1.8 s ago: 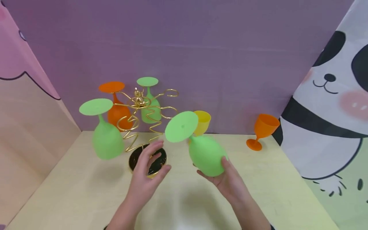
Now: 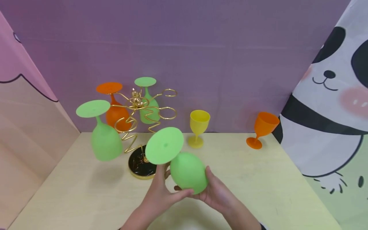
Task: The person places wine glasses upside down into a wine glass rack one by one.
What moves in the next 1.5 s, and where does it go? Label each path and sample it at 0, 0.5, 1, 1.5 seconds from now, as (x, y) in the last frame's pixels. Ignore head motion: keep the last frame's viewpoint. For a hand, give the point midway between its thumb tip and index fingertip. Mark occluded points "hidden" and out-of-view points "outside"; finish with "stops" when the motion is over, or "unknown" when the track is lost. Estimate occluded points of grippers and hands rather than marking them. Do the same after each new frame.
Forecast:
green plastic wine glass: (183, 166) (183, 167) (178, 163) (142, 152)
left hand: (183, 169) (184, 170) (178, 169) (144, 158)
right hand: (198, 163) (197, 164) (198, 160) (216, 149)

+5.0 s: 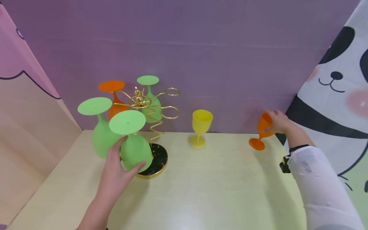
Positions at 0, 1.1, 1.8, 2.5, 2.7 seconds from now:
left hand: (135, 150) (135, 153) (106, 142) (113, 84) unknown

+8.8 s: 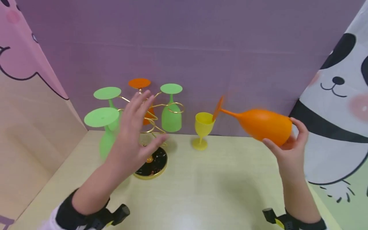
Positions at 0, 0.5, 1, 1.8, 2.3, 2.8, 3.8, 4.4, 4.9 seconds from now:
orange plastic wine glass: (259, 123) (227, 145) (209, 156) (191, 166) (191, 167) (193, 166) (183, 167) (137, 153) (135, 149)
left hand: (162, 117) (169, 143) (179, 154) (188, 164) (192, 167) (196, 167) (187, 173) (144, 158) (138, 150)
right hand: (280, 128) (248, 145) (224, 155) (207, 167) (205, 168) (207, 168) (206, 166) (216, 151) (226, 130)

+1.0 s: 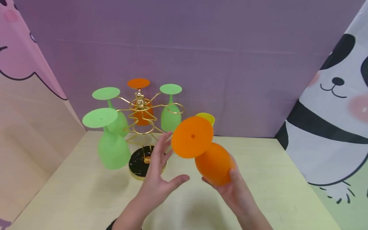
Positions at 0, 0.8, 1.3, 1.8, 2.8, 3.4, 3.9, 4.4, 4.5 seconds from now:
orange plastic wine glass: (209, 157) (191, 167) (191, 168) (193, 167) (183, 168) (136, 154) (134, 150) (137, 147) (138, 147)
left hand: (178, 156) (187, 165) (192, 168) (196, 169) (187, 174) (143, 159) (137, 151) (138, 147) (139, 146)
right hand: (224, 156) (206, 168) (205, 169) (207, 169) (206, 167) (216, 152) (226, 131) (215, 118) (210, 119)

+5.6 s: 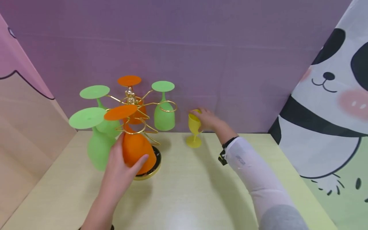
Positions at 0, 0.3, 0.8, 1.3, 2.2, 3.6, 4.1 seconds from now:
orange plastic wine glass: (135, 144) (137, 144) (139, 145) (140, 147) (141, 150) stops
left hand: (137, 142) (139, 142) (141, 146) (142, 149) (143, 154) (101, 91) (123, 73)

